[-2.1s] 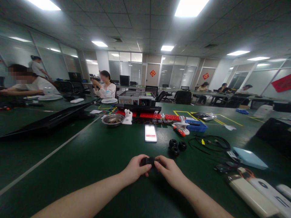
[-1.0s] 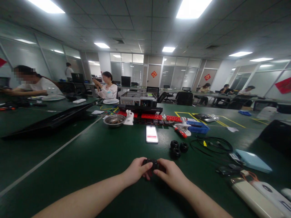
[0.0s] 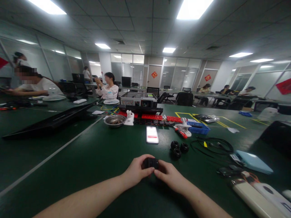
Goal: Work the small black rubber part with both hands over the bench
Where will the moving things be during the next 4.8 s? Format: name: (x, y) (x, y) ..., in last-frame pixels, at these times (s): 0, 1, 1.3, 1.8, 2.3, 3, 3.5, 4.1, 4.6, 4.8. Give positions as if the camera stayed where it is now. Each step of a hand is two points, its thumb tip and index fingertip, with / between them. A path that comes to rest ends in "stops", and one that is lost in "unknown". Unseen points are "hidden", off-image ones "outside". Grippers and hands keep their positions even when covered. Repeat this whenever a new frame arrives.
left hand: (155, 170)/(155, 160) (155, 169)/(154, 161) (153, 159)/(152, 167) (154, 167)/(154, 161) (153, 163)/(153, 161) (154, 165)/(153, 163) (154, 165)/(154, 165) (154, 167)/(155, 162) (155, 172)/(156, 161) (154, 166)/(155, 163)
right hand: (155, 170)/(157, 171) (157, 162)/(159, 171) (156, 171)/(155, 164) (157, 163)/(159, 171) (155, 169)/(154, 165) (155, 174)/(154, 164) (155, 175)/(154, 165) (156, 166)/(156, 167) (157, 161)/(159, 171) (156, 166)/(157, 166)

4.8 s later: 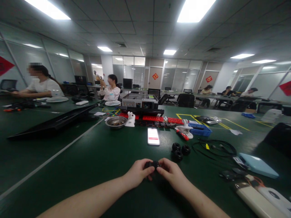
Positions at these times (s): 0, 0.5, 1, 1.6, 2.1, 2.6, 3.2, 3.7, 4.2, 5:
right hand: (157, 168)/(158, 168) (158, 164)/(161, 174) (156, 174)/(155, 165) (157, 174)/(156, 167) (158, 166)/(160, 174) (157, 170)/(157, 167) (157, 177)/(157, 167) (157, 169)/(159, 173) (158, 168)/(158, 170) (157, 171)/(158, 172)

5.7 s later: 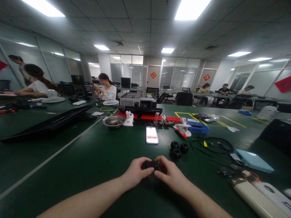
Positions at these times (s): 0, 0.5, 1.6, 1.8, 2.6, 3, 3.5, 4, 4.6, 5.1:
small black rubber part: (151, 165) (152, 166) (151, 165) (151, 165) (153, 166) (150, 165) (150, 165) (151, 164) (151, 164) (155, 177)
left hand: (154, 170)/(153, 164) (153, 163)/(154, 166) (154, 170)/(155, 163) (153, 164)/(154, 163) (154, 166)/(154, 164) (154, 171)/(154, 161) (154, 168)/(155, 163) (153, 169)/(154, 161) (155, 170)/(157, 166) (156, 192)/(157, 166)
right hand: (155, 171)/(156, 165) (156, 173)/(155, 167) (156, 165)/(159, 173) (155, 171)/(155, 168) (155, 173)/(156, 168) (157, 164)/(159, 174) (155, 168)/(157, 171) (155, 167)/(157, 172) (156, 169)/(153, 162) (158, 183)/(153, 174)

